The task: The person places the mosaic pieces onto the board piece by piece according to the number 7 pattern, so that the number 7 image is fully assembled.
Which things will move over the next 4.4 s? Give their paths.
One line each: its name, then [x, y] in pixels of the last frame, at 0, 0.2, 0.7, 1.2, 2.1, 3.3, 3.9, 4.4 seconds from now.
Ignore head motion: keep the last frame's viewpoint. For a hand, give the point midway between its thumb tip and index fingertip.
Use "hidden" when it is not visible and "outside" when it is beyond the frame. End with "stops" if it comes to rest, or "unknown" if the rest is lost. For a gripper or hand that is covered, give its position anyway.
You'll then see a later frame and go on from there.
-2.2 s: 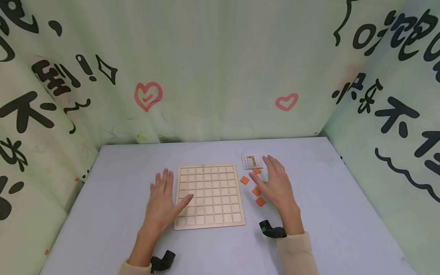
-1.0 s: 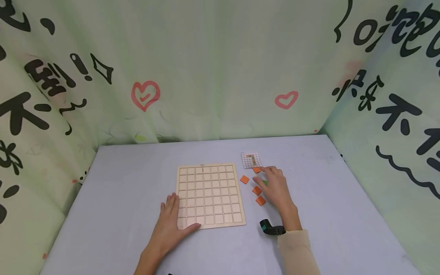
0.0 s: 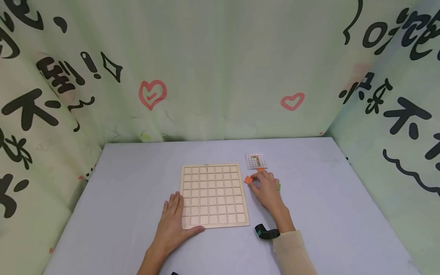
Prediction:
orange square tile: [248, 180] [248, 180] [241, 178] [223, 176] [205, 176] stops
right hand: [255, 180] [254, 180] [247, 177] [230, 175] [212, 174] [213, 173] [223, 172] [233, 172]

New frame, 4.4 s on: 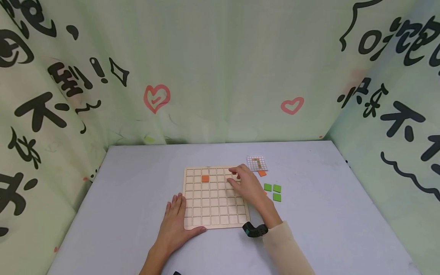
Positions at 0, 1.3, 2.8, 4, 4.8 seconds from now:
green square tile: [267, 187] [267, 187] [268, 186] [261, 181] [240, 176]
right hand: [234, 174] [260, 176] [272, 185] [267, 180] [246, 175]

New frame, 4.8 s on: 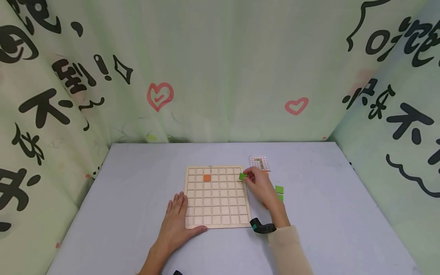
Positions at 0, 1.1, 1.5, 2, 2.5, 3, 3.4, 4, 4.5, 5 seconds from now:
green square tile: [243, 176] [220, 178] [216, 177] stops
right hand: [248, 176] [226, 175] [223, 175] [222, 176] [222, 174] [226, 175] [231, 173] [243, 170] [256, 168] [266, 169]

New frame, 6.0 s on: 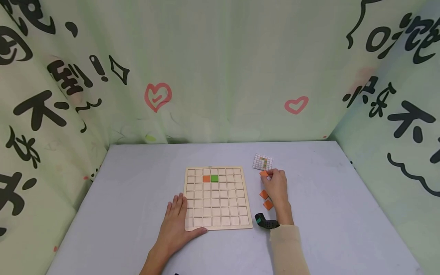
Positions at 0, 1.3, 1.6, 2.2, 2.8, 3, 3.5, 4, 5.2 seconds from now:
orange square tile: [264, 174] [248, 172] [239, 174] [230, 177] [224, 178] stops
right hand: [270, 174] [254, 171] [245, 172] [236, 175] [230, 176] [230, 176] [228, 178] [230, 177] [247, 172]

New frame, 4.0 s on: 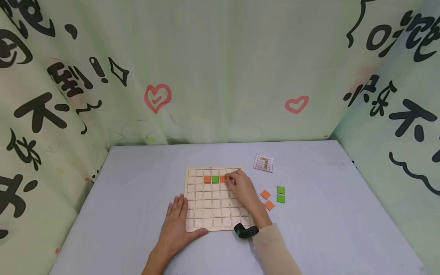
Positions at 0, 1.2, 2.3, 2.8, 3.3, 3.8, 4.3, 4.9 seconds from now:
green square tile: [280, 189] [280, 189] [280, 189] [280, 189] [281, 189] [280, 187] [279, 184] [272, 179]
right hand: [231, 177] [247, 172] [276, 174] [283, 182] [284, 187] [283, 187] [282, 184] [276, 178]

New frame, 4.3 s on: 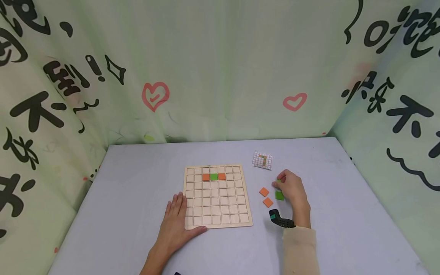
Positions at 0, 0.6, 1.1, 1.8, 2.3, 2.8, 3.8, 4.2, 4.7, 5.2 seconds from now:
green square tile: [277, 182] [271, 177] [264, 177] [258, 176] [253, 175] [250, 176] [244, 177] [239, 177] [230, 179] [224, 182]
right hand: [281, 181] [274, 175] [269, 175] [262, 174] [259, 174] [255, 174] [250, 176] [245, 175] [236, 177] [230, 179]

